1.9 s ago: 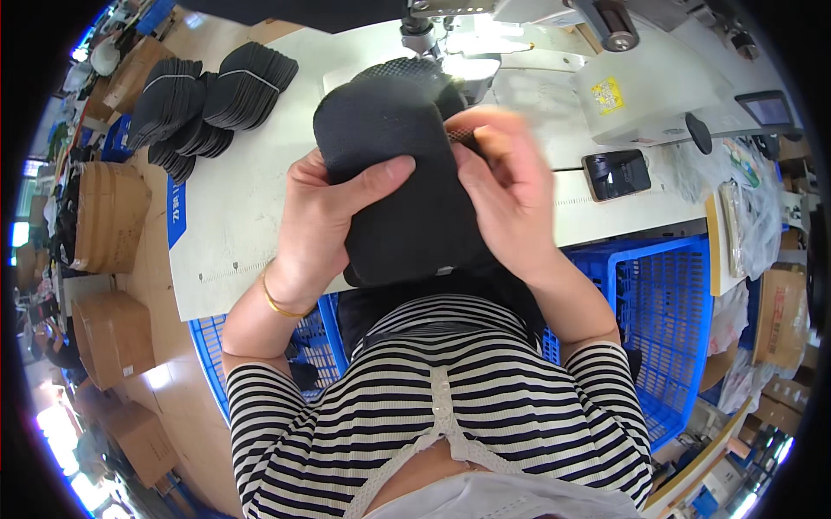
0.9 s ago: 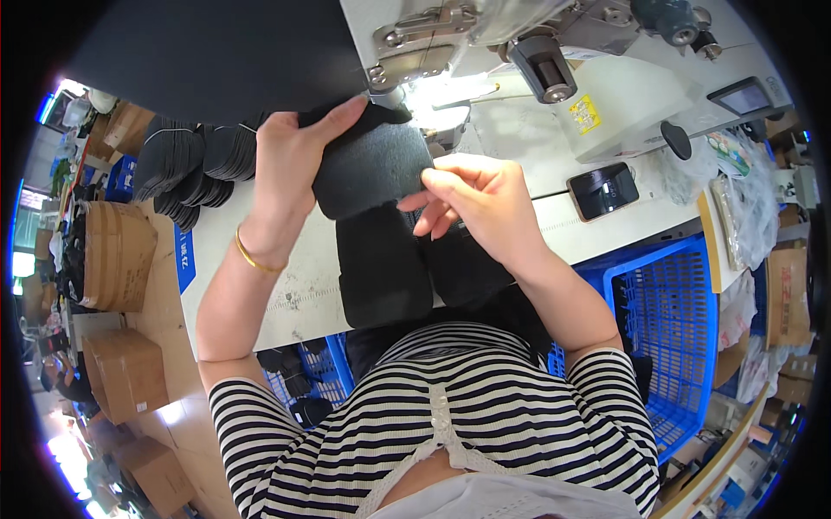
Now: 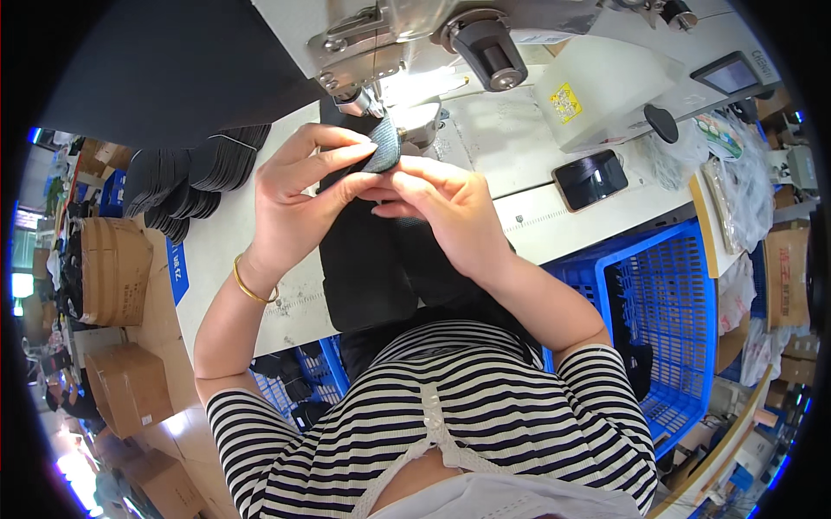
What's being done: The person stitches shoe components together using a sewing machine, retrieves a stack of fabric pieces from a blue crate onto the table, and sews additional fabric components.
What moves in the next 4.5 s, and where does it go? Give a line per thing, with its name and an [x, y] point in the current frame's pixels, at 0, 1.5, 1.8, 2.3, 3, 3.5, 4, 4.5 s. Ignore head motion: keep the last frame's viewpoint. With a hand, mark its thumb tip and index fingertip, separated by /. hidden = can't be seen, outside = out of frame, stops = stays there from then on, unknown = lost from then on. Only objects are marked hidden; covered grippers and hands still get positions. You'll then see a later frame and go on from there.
black smooth fabric shoe tongue piece: [357, 135] [319, 111] [351, 125] [341, 163] [341, 157] [301, 133] [316, 115] [340, 151]
black mesh shoe tongue piece: hidden hidden hidden [395, 171] hidden hidden hidden [355, 179]
left hand: [367, 179]/[368, 151] [356, 168]/[362, 146] [332, 146]/[350, 114] [358, 210]/[375, 192] [369, 215]/[385, 180] [356, 173]/[367, 137] [361, 158]/[369, 125] [321, 169]/[336, 139]
right hand: [396, 179]/[375, 169] [374, 185]/[358, 129] [380, 178]/[363, 138] [397, 207]/[379, 220] [406, 190]/[392, 207] [398, 149]/[381, 161] [401, 171]/[385, 176] [391, 184]/[380, 187]

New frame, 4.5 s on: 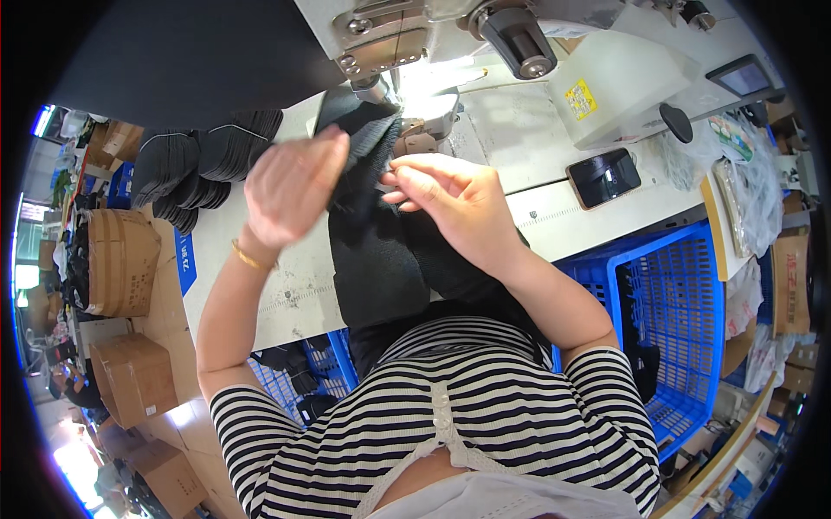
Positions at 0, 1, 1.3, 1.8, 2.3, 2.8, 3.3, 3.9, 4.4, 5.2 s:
black smooth fabric shoe tongue piece: [356, 140] [330, 117] [379, 164] [365, 149] hidden hidden hidden hidden hidden hidden
black mesh shoe tongue piece: [370, 169] [414, 138] hidden hidden hidden hidden hidden hidden hidden hidden
black smooth fabric shoe tongue piece: [378, 262] [378, 262] [378, 262] [378, 262] [379, 257] [347, 240] [334, 207] [350, 145] [388, 129] [400, 124]
black mesh shoe tongue piece: [444, 247] [444, 247] [444, 247] [444, 247] [445, 224] [401, 174] [345, 142] hidden hidden hidden
left hand: [336, 159]/[352, 128] [387, 165]/[396, 128] [396, 202]/[384, 139] [330, 112]/[339, 102] [372, 238]/[344, 197] [358, 209]/[354, 174] [317, 182]/[311, 160] [349, 87]/[339, 75] [371, 129]/[345, 96] [372, 175]/[388, 148]
right hand: [406, 175]/[395, 178] [412, 156]/[398, 170] [415, 155]/[393, 162] [449, 234]/[473, 169] [457, 224]/[473, 178] [447, 183]/[433, 174] [432, 233]/[429, 218] [421, 150]/[404, 160] [414, 156]/[401, 157] [416, 186]/[384, 154]

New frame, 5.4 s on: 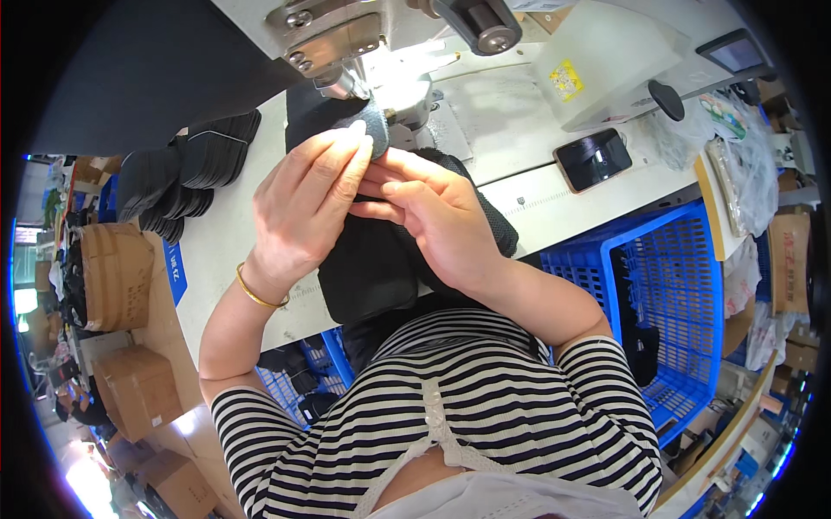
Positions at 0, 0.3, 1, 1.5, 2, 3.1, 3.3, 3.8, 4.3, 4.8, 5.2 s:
black smooth fabric shoe tongue piece: [338, 119] [307, 101] [336, 116] [328, 145] [334, 149] [259, 127] [256, 127] [325, 125] [329, 145] [299, 113] [344, 160]
left hand: [342, 184]/[358, 144] [338, 162]/[351, 121] [313, 129]/[327, 93] [340, 205]/[356, 173] [361, 214]/[370, 184] [337, 137]/[352, 107] [340, 137]/[353, 104] [312, 138]/[331, 100] [359, 202]/[380, 159] [356, 153]/[370, 116] [342, 178]/[318, 124]
right hand: [389, 182]/[356, 148] [376, 170]/[350, 125] [380, 166]/[360, 124] [380, 194]/[358, 196] [392, 192]/[384, 209] [392, 168]/[375, 163] [389, 173]/[373, 171] [383, 171]/[372, 173] [387, 177]/[380, 188] [388, 149]/[381, 172] [401, 179]/[400, 171]

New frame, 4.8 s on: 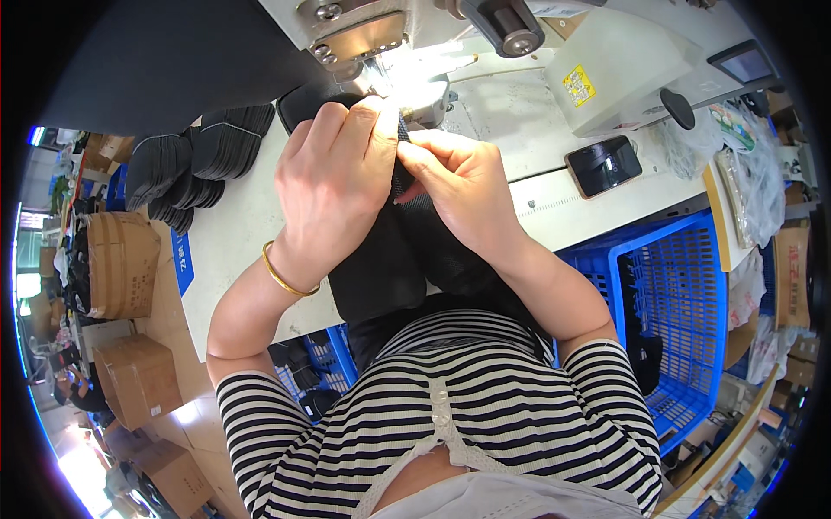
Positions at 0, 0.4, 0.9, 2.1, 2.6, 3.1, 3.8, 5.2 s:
black smooth fabric shoe tongue piece: [318, 106] [361, 155] hidden hidden hidden hidden hidden hidden
black smooth fabric shoe tongue piece: [379, 266] [379, 266] [379, 266] [339, 192] [344, 154] [348, 130] [349, 115] [346, 135]
black mesh shoe tongue piece: [445, 247] [445, 247] [436, 218] [392, 169] hidden hidden hidden [359, 170]
left hand: [373, 149]/[387, 113] [358, 173]/[337, 118] [329, 50]/[322, 51] [306, 177]/[298, 146] [326, 104]/[323, 87] [326, 73]/[325, 75] [354, 182]/[369, 142] [339, 150]/[361, 115]
right hand: [404, 146]/[396, 169] [416, 177]/[415, 169] [448, 218]/[462, 166] [437, 224]/[432, 211] [421, 172]/[408, 160] [411, 148]/[398, 144] [393, 189]/[371, 149] [374, 171]/[360, 123]

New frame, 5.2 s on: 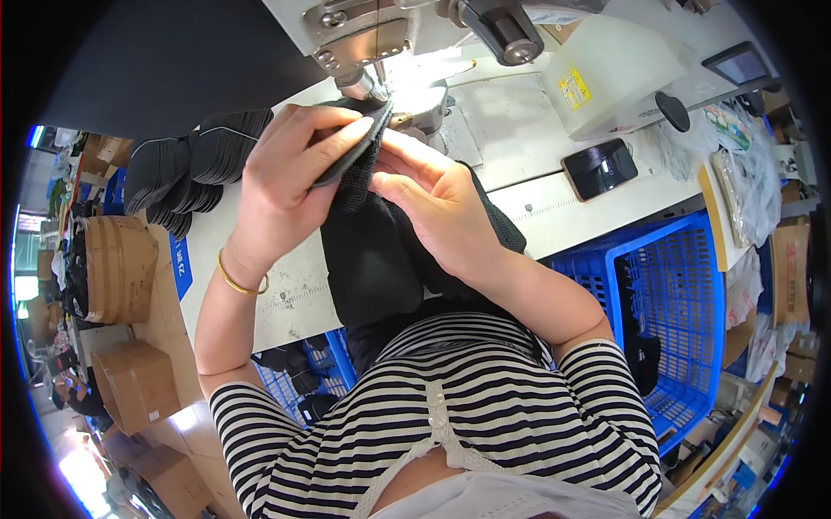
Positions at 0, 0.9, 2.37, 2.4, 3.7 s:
black smooth fabric shoe tongue piece: [345, 140] [339, 147] [279, 128] [279, 128] [347, 147]
black mesh shoe tongue piece: [360, 175] [388, 156] hidden hidden [404, 227]
left hand: [338, 156]/[360, 120] [342, 196]/[360, 168] [358, 144]/[370, 107] [358, 143]/[369, 106] [376, 195]/[393, 160]
right hand: [373, 177]/[359, 129] [389, 196]/[371, 200] [409, 159]/[399, 166] [410, 160]/[399, 167] [400, 189]/[386, 189]

